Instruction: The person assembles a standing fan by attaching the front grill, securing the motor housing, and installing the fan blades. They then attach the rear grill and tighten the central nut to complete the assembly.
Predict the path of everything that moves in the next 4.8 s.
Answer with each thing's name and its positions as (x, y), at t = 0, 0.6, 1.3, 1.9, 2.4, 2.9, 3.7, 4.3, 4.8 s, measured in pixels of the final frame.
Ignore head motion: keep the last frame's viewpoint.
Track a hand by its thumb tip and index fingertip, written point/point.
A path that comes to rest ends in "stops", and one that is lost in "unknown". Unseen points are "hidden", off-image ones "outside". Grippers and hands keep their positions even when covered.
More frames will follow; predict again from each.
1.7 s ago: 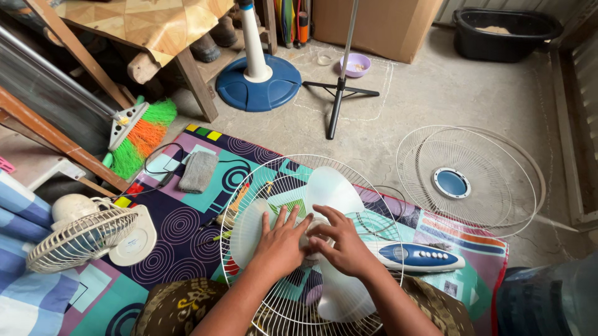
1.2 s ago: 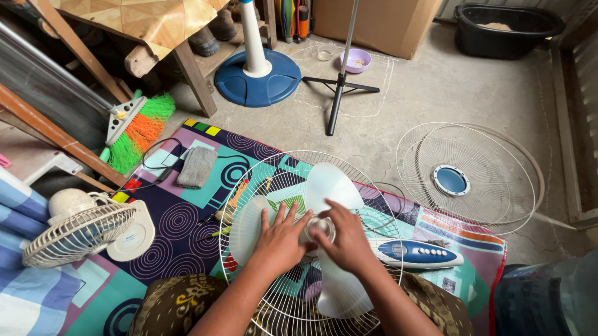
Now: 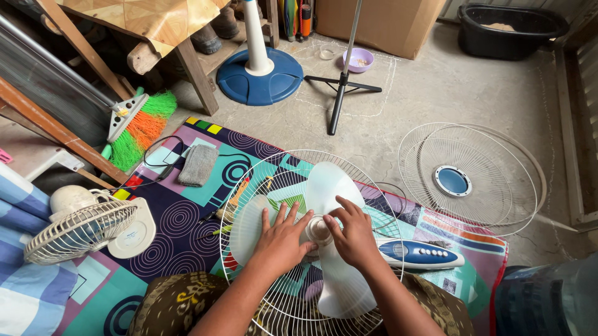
right hand: (324, 220)/(326, 216) (320, 232)/(320, 221) (321, 229)/(320, 220) (325, 220)/(327, 216) (319, 234)/(332, 224) stops

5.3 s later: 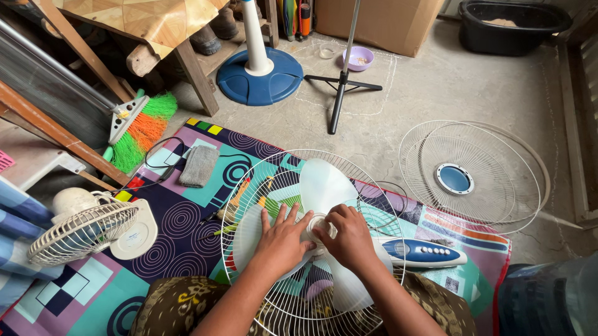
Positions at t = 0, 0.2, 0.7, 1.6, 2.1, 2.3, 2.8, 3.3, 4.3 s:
left hand: (312, 246)/(312, 212) (312, 246)/(311, 212) (307, 241)/(305, 206) (297, 219)/(288, 187) (303, 223)/(291, 189) (305, 225)/(293, 193) (307, 227)/(293, 195) (308, 227)/(292, 195) (311, 230)/(294, 196)

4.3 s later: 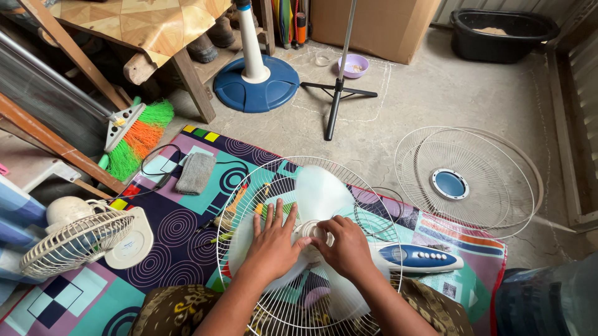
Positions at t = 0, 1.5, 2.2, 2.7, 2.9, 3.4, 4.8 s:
left hand: (309, 238)/(293, 204) (312, 241)/(290, 203) (313, 242)/(292, 204) (310, 240)/(287, 203) (308, 237)/(280, 206) (310, 237)/(280, 207) (307, 233)/(288, 224)

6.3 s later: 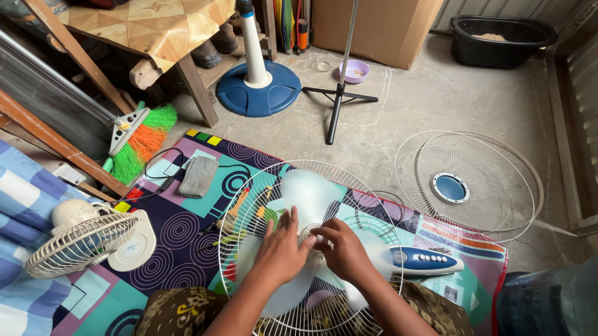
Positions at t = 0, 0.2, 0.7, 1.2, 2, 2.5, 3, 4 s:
left hand: (313, 238)/(289, 206) (315, 242)/(296, 205) (313, 261)/(299, 214) (309, 241)/(293, 205) (301, 246)/(292, 219) (294, 223)/(292, 209) (287, 235)/(298, 210) (329, 242)/(319, 213)
right hand: (316, 245)/(313, 231) (318, 245)/(312, 232) (314, 246)/(317, 225) (317, 246)/(318, 234) (319, 241)/(320, 228) (318, 240)/(320, 233) (326, 238)/(326, 223) (316, 255)/(314, 236)

